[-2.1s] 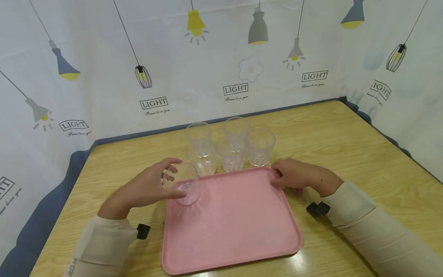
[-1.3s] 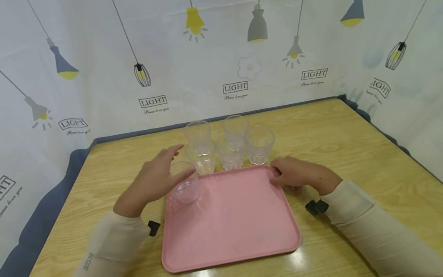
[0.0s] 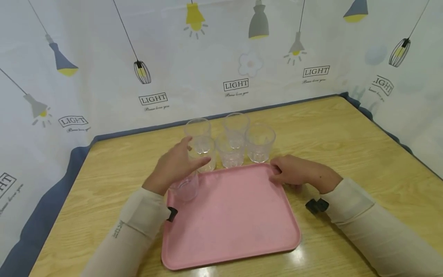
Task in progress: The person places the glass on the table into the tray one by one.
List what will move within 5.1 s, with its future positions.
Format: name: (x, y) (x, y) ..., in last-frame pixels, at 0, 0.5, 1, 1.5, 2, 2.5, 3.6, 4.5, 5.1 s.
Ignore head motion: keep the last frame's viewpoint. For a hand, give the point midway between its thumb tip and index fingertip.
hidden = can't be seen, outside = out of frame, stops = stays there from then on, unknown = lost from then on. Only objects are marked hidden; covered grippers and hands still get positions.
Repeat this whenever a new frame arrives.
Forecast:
clear glass: (203, 155) (201, 154) (199, 145) (202, 149) (202, 179) (194, 212) (181, 215) stops
left hand: (203, 146) (202, 146) (202, 138) (205, 146) (204, 179) (198, 206) (183, 209) (159, 172) (175, 171)

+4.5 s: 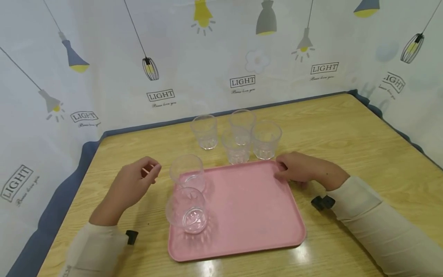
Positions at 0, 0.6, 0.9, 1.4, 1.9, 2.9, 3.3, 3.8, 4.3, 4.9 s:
clear glass: (267, 140) (267, 140) (267, 140) (267, 140) (267, 140) (267, 140) (264, 145) (252, 155) (239, 164) (230, 168)
left hand: (166, 167) (181, 167) (186, 170) (186, 173) (184, 175) (183, 179) stops
right hand: (277, 173) (278, 171) (281, 161) (269, 118) (262, 130) (261, 133) (257, 137) (246, 147) (234, 157) (227, 163)

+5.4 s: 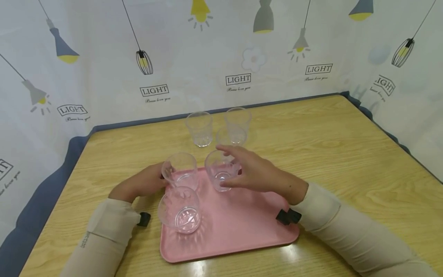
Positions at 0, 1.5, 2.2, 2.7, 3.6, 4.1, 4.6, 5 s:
clear glass: (231, 142) (231, 142) (231, 142) (232, 143) (236, 141) (245, 134) (259, 132) (254, 143)
right hand: (219, 163) (241, 139) (235, 137) (233, 136) (235, 136) (245, 129) (252, 121) (247, 135)

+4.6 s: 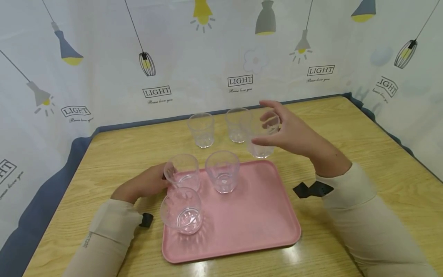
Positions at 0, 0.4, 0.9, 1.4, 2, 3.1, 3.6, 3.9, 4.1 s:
clear glass: (262, 135) (257, 146) (248, 161) (237, 175) (232, 187) (224, 205) stops
right hand: (254, 122) (249, 137) (242, 156) (231, 171) (226, 184) (220, 202) stops

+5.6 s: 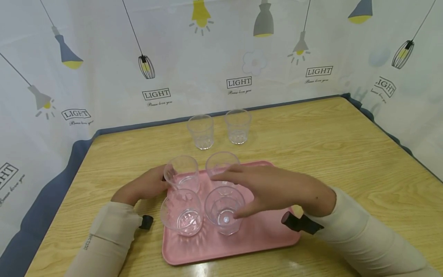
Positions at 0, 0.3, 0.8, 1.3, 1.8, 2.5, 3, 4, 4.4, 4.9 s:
right hand: (221, 194) (223, 187) (227, 180) (227, 175) (229, 167) (236, 147) (244, 123) (241, 120) stops

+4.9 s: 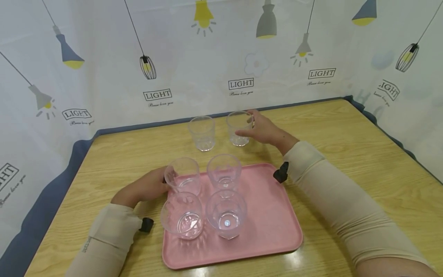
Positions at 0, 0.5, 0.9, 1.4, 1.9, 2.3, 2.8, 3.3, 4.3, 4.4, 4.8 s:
clear glass: (240, 129) (242, 128) (246, 130) (253, 141) (255, 157) (256, 162) (258, 166) stops
right hand: (241, 122) (243, 123) (247, 124) (253, 135) (256, 152) (257, 158) (259, 161) (259, 163) (226, 119) (223, 118) (206, 119)

